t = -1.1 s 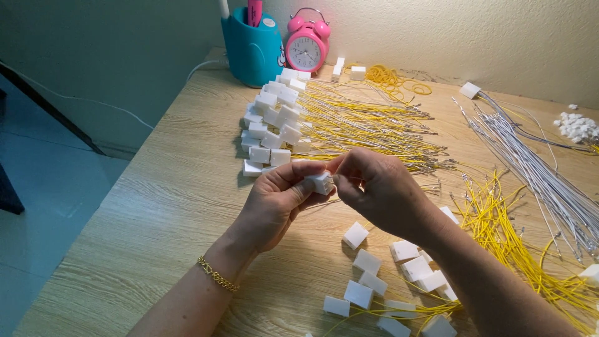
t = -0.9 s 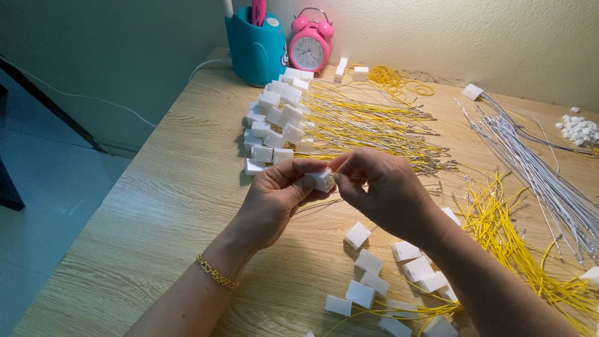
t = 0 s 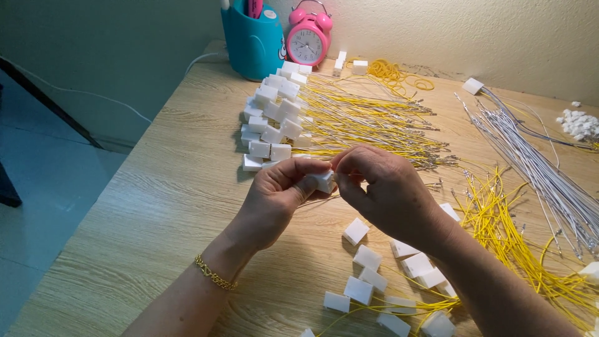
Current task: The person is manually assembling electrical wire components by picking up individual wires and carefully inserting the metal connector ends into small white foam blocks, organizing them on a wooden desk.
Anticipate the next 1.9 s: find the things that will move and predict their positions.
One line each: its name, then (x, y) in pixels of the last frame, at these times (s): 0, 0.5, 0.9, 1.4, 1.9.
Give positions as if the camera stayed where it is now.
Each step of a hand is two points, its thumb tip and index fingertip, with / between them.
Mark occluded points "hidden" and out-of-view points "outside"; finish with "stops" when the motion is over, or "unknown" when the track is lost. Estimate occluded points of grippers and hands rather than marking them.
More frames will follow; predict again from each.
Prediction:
white block with attached wires: (324, 181) (298, 157) (282, 149) (290, 158) (297, 165)
left hand: (315, 180)/(327, 163) (289, 156)/(298, 138) (280, 150)/(280, 136) (286, 147)/(281, 135) (372, 240)/(381, 220)
right hand: (336, 177)/(338, 179) (359, 164)/(348, 168) (414, 135)/(414, 142) (405, 151)/(404, 144) (439, 195)/(434, 183)

